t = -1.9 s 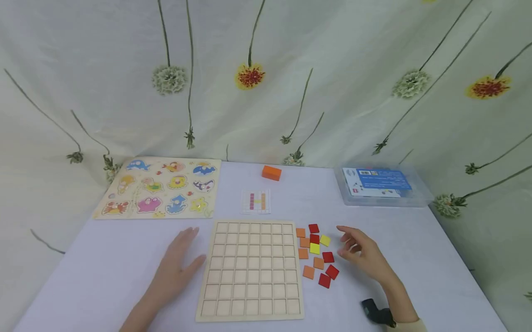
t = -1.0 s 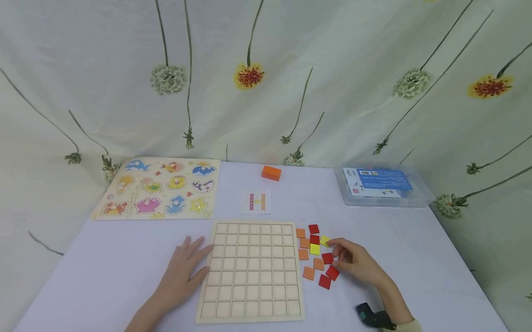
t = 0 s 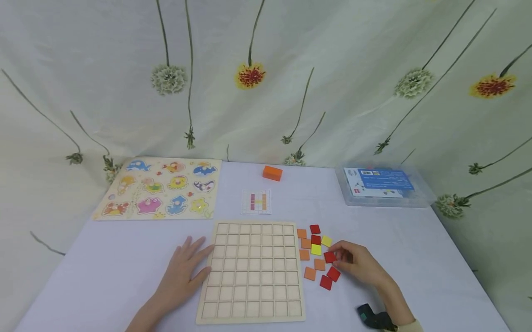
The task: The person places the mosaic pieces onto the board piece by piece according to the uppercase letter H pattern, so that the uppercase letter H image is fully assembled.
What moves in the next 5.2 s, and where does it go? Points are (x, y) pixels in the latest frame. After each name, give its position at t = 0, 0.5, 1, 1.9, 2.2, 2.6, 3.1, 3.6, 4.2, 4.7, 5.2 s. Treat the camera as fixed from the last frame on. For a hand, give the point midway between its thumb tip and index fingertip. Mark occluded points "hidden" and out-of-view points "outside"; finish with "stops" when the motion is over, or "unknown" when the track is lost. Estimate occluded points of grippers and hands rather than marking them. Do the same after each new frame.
red square mosaic tile: (329, 257) (332, 247) (293, 233) (245, 238) stops
right hand: (318, 256) (322, 249) (284, 236) (237, 240) (236, 240) (248, 232) (301, 212) (308, 223) (307, 227) stops

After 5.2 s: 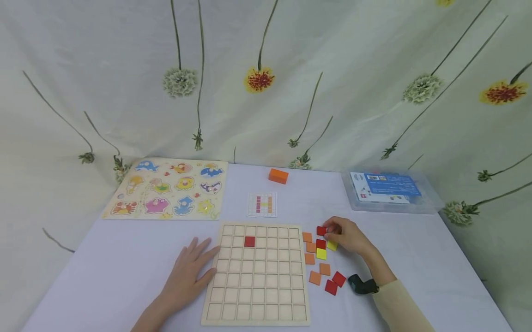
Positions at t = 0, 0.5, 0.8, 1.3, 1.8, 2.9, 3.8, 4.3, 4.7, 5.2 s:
red square mosaic tile: (321, 231) (321, 227) (310, 228) (272, 234) (250, 250) stops
right hand: (313, 231) (312, 228) (302, 230) (265, 236) (244, 251) (247, 245) (310, 232) (312, 238) (313, 241) (311, 243)

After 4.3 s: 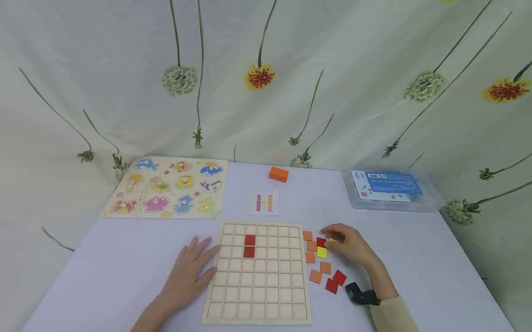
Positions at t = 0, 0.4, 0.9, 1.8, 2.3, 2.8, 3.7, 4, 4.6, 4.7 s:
red square mosaic tile: (321, 242) (321, 242) (321, 242) (324, 237) (283, 242) (251, 261) (248, 264) stops
right hand: (312, 237) (313, 239) (312, 242) (315, 239) (276, 245) (245, 261) (253, 261) (307, 256) (332, 266) (331, 266)

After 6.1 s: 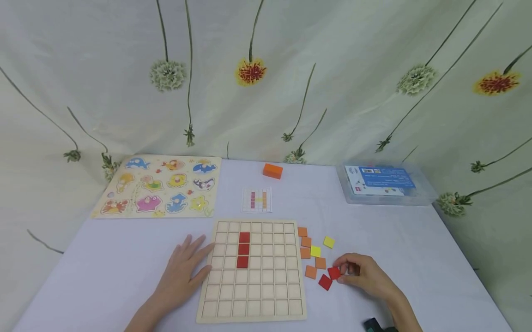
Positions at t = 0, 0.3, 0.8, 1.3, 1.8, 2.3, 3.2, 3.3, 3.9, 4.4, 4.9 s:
red square mosaic tile: (334, 272) (336, 267) (336, 255) (295, 251) (252, 269) (243, 275) stops
right hand: (323, 271) (325, 268) (326, 256) (286, 255) (245, 270) (236, 277) (245, 269) (255, 265) (321, 264) (316, 275) (315, 278)

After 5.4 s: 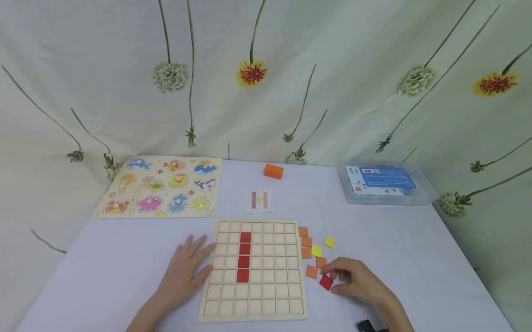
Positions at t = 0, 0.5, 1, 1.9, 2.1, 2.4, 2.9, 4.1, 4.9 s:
red square mosaic tile: (326, 282) (325, 283) (326, 276) (294, 264) (271, 272) (251, 283) (242, 290) stops
right hand: (315, 281) (315, 280) (315, 277) (284, 267) (263, 276) (243, 286) (235, 293) (313, 235) (323, 238)

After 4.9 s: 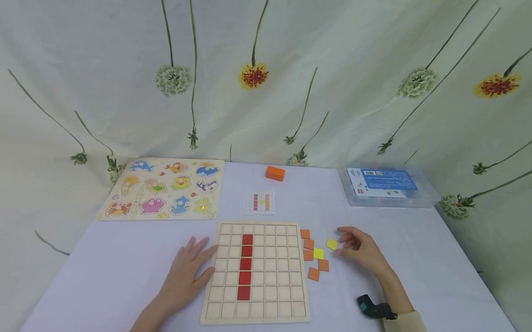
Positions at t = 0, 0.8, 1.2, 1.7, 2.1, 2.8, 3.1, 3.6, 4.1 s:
yellow square mosaic tile: (332, 243) (332, 243) (332, 244) (333, 241) (335, 236) (311, 235) (285, 245) (258, 261) (257, 263)
right hand: (325, 240) (321, 245) (323, 245) (324, 242) (327, 237) (303, 237) (277, 248) (252, 263) (250, 264)

